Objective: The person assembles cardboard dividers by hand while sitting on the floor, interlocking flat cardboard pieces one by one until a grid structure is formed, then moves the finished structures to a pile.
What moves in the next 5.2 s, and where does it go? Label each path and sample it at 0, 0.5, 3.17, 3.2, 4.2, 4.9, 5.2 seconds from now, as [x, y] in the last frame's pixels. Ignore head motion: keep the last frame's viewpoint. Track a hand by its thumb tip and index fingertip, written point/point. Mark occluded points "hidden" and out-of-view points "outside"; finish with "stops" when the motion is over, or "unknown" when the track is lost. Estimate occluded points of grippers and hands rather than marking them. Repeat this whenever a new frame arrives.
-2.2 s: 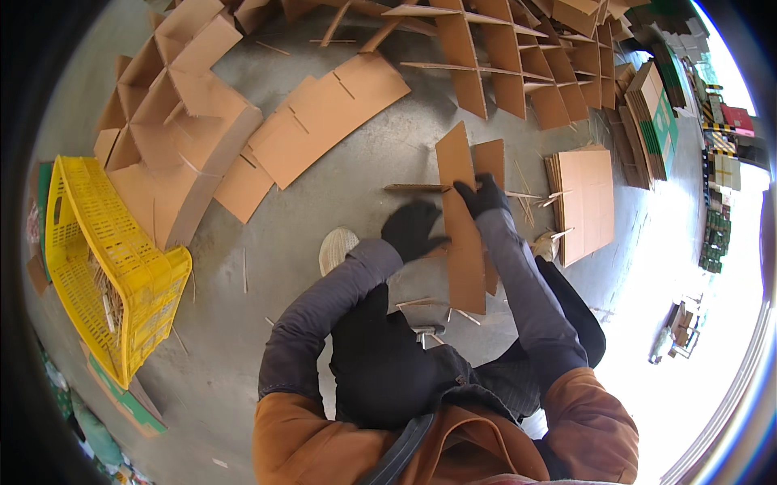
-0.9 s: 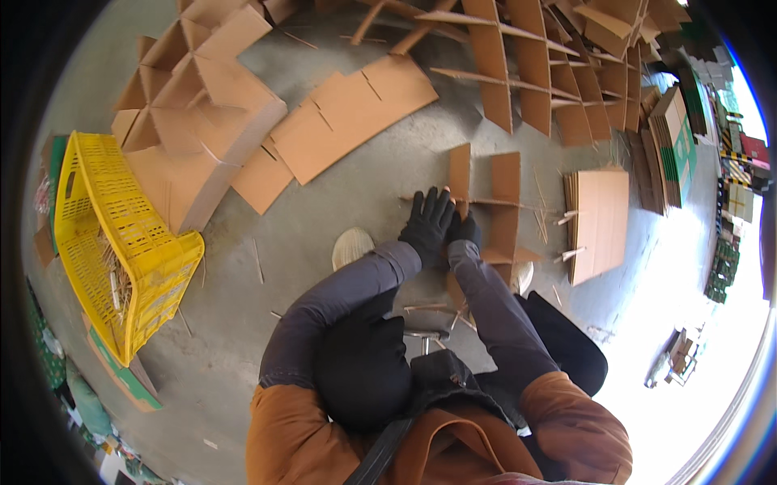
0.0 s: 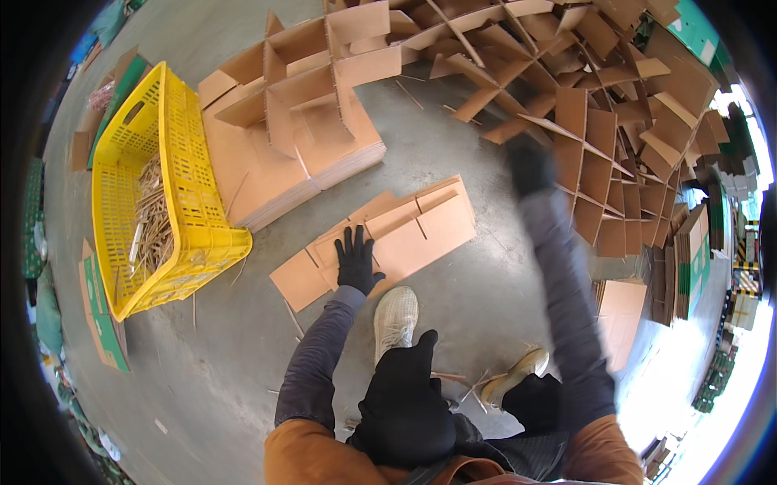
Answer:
cardboard divider grid: hidden [475, 256] [538, 304] [535, 301] [532, 304] [525, 297] [538, 265]
slotted cardboard strip: hidden [413, 220] [519, 274] [516, 272] [510, 265] [503, 265] hidden
slotted cardboard strip: hidden hidden [434, 231] [430, 231] [526, 295] [510, 285] [533, 258]
slotted cardboard strip: [313, 269] [349, 227] stops
left hand: [391, 274]/[378, 237] [436, 226]/[424, 207] [413, 255]/[412, 206] [408, 249]/[406, 206] [494, 324]/[504, 267] [493, 324]/[488, 310] [368, 276]/[364, 270]
right hand: [517, 146]/[520, 146] [504, 264]/[505, 260] [539, 346]/[560, 326] [539, 342]/[559, 324] [532, 270]/[542, 269] [508, 275]/[516, 275] [540, 290]/[550, 272]

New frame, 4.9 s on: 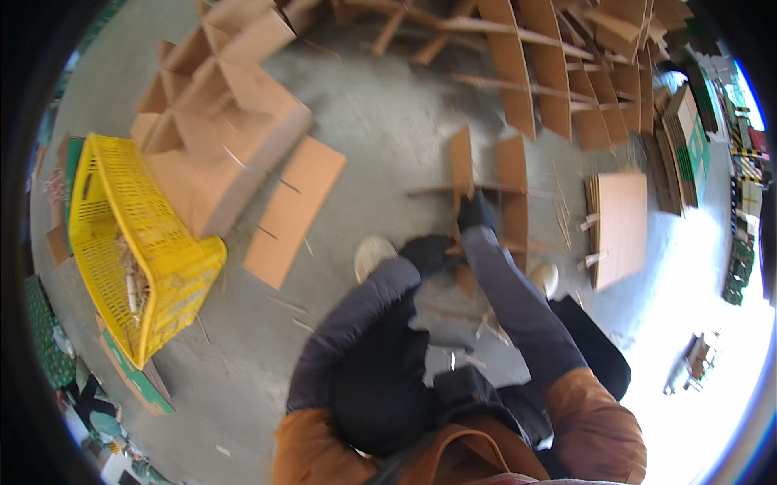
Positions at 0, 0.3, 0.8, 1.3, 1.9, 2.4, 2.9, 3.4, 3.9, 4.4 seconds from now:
cardboard divider grid: [488, 216] [485, 179] outside outside outside outside outside hidden hidden hidden
slotted cardboard strip: [464, 209] [463, 174] hidden hidden hidden hidden hidden hidden hidden hidden
stack of cardboard sheets: [620, 228] [620, 228] [620, 228] [620, 228] [601, 242] [599, 247] [588, 233] [579, 241] [601, 256] [565, 239]
bundle of slotted cardboard strips: hidden hidden hidden hidden hidden [594, 218] [554, 200] [557, 204] [574, 222] [451, 186]
left hand: [455, 256]/[447, 243] [310, 252]/[306, 246] [356, 246]/[354, 237] [379, 218]/[364, 205] [537, 245]/[528, 236] [536, 255]/[523, 225] [506, 233]/[499, 225] [498, 229]/[496, 217] [498, 230]/[493, 221] [381, 237]/[363, 201]
right hand: [458, 198]/[467, 196] [483, 208]/[490, 183] [660, 107]/[666, 118] [580, 281]/[568, 288] [541, 282]/[530, 279] [539, 246]/[558, 239] [538, 249]/[557, 238] [562, 280]/[555, 274] [580, 293]/[575, 282] [578, 271]/[593, 275]

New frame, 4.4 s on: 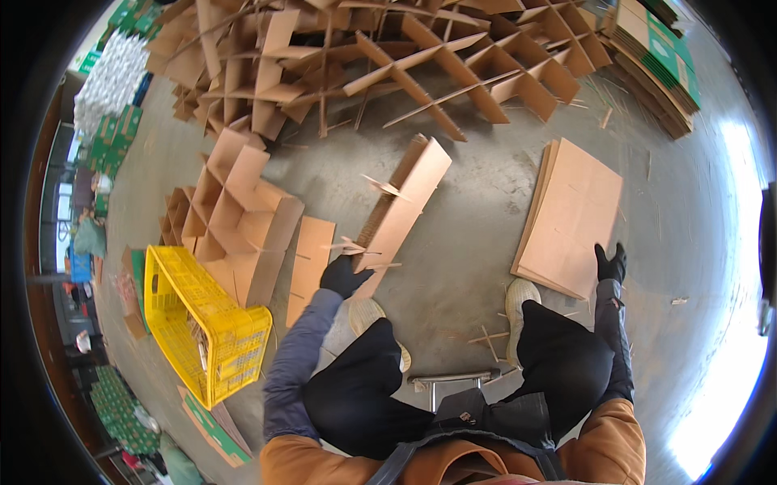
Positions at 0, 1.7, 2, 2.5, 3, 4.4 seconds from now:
stack of cardboard sheets: [571, 218] [462, 258] [462, 258] [462, 258] [462, 258] [550, 212]
bundle of slotted cardboard strips: [398, 216] [418, 205] [383, 228] [302, 280] stops
bunch of cardboard slivers: [382, 186] [443, 139] [389, 217] [328, 292] [164, 334] hidden
left hand: [373, 274]/[357, 251] [384, 266]/[365, 255] [345, 287]/[332, 272] [324, 287]/[321, 274] [195, 341]/[189, 336] [521, 260]/[497, 243]
right hand: [599, 246]/[621, 243] [435, 131]/[438, 138] [375, 208]/[380, 210] [312, 274]/[326, 286] [423, 210]/[427, 223] [544, 272]/[568, 275]

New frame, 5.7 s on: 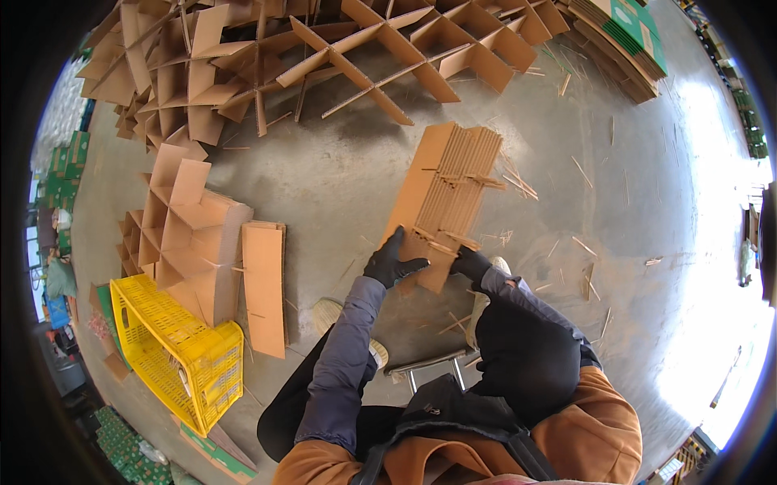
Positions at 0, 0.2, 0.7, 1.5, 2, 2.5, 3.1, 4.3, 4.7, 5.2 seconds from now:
stack of cardboard sheets: [446, 204] [430, 190] [438, 175] [427, 182] [422, 182] [424, 178] [280, 266] [255, 292] [257, 289] [268, 274]
bunch of cardboard slivers: [443, 240] [404, 231] [396, 230] [438, 149] [458, 168] [465, 157] [472, 173] hidden hidden hidden
left hand: [421, 260]/[398, 227] [418, 266]/[371, 224] [420, 257]/[382, 226] [415, 251]/[380, 221] [417, 250]/[380, 213] [429, 231]/[397, 197] [293, 304]/[263, 261] [300, 325]/[261, 315] [321, 293]/[300, 282] [300, 295]/[279, 292]
right hand: [447, 268]/[443, 253] [427, 258]/[434, 232] [389, 239]/[390, 225] [425, 158]/[428, 150] [455, 150]/[461, 147] [478, 124]/[474, 140] [465, 117]/[459, 137] [294, 271]/[311, 277] [306, 268]/[316, 272] [315, 269]/[329, 269]

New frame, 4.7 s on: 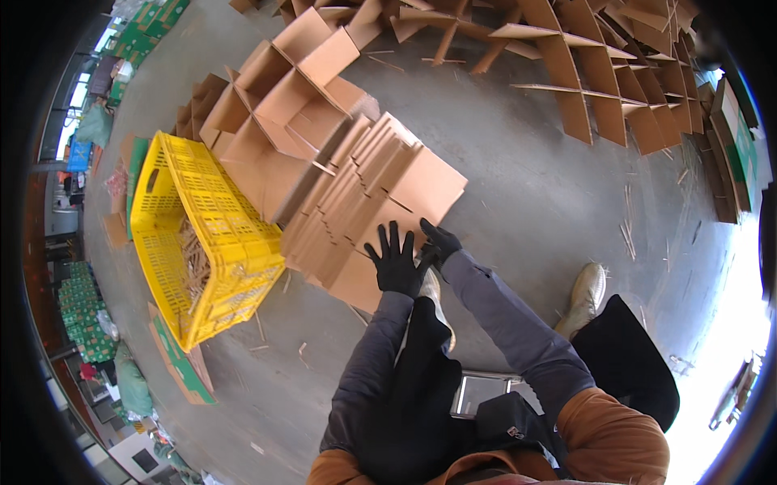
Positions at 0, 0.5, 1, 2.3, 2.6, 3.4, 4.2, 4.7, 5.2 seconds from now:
stack of cardboard sheets: [370, 212] [384, 203] [381, 201] stops
cardboard divider grid: hidden hidden [566, 286] [554, 269] [542, 284] [624, 230] [561, 245] [565, 236] [583, 236]
slotted cardboard strip: hidden hidden [418, 221] [505, 250] [497, 257] [612, 156] [530, 192] [533, 194] [559, 206]
slotted cardboard strip: hidden hidden hidden [421, 227] [421, 227] [475, 228] [513, 272] [525, 267] [556, 276]
left hand: [431, 251]/[414, 228] [407, 241]/[386, 227] [422, 229]/[400, 207] [532, 254]/[539, 247] [533, 262]/[542, 255] [481, 230]/[481, 222] [537, 276]/[545, 270] [538, 265]/[541, 252] [398, 224]/[385, 223]
right hand: [427, 217]/[426, 226] [428, 222]/[435, 230] [580, 265]/[589, 257] [554, 259]/[577, 227] [550, 272]/[568, 242] [598, 280]/[608, 277] [555, 288]/[565, 284] [550, 280]/[559, 282] [564, 270]/[576, 257]

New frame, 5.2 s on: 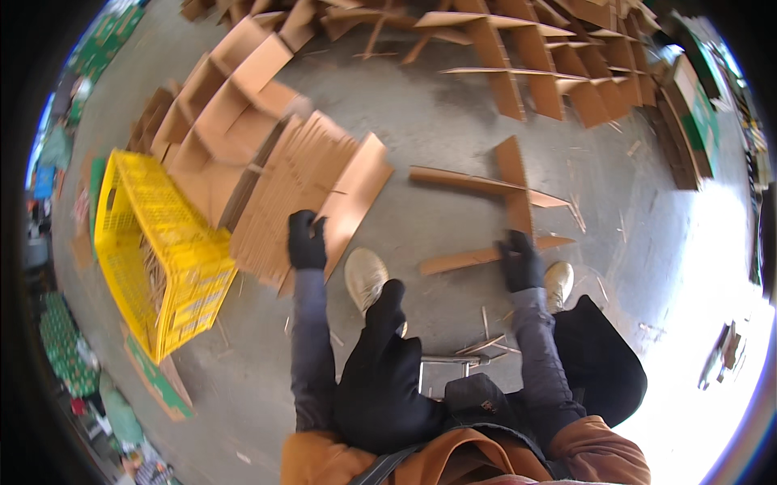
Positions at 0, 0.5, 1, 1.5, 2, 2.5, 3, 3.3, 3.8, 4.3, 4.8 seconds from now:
cardboard divider grid: [515, 212] [532, 239] [518, 230] [500, 226] [490, 234] [492, 234] [495, 235] [496, 236] [498, 242] [502, 247] hidden
slotted cardboard strip: [486, 186] [468, 185] [470, 200] [464, 202] [474, 210] [476, 211] [475, 211] [476, 208] [480, 218] [485, 228] hidden
slotted cardboard strip: [492, 255] [461, 261] hidden hidden hidden hidden hidden hidden [488, 273] [487, 284] hidden
slotted cardboard strip: [344, 209] [507, 208] [500, 228] [481, 226] [471, 234] [476, 233] [480, 236] [479, 239] [480, 244] [484, 251] hidden
left hand: [326, 221]/[314, 221] [449, 191]/[451, 170] [467, 245]/[471, 235] [457, 264]/[462, 258] [459, 254]/[446, 206] [465, 267]/[449, 212] [469, 268]/[450, 217] [470, 273]/[464, 255] [450, 230]/[451, 223] [341, 228]/[299, 214] [348, 235]/[316, 220]
right hand: [498, 247]/[510, 233] [507, 189]/[516, 181] [490, 203]/[499, 195] [478, 216]/[491, 214] [470, 228]/[485, 226] [474, 225]/[489, 224] [473, 232]/[489, 230] [477, 230]/[493, 226] [473, 230]/[487, 229] [497, 264]/[508, 255] [385, 13]/outside

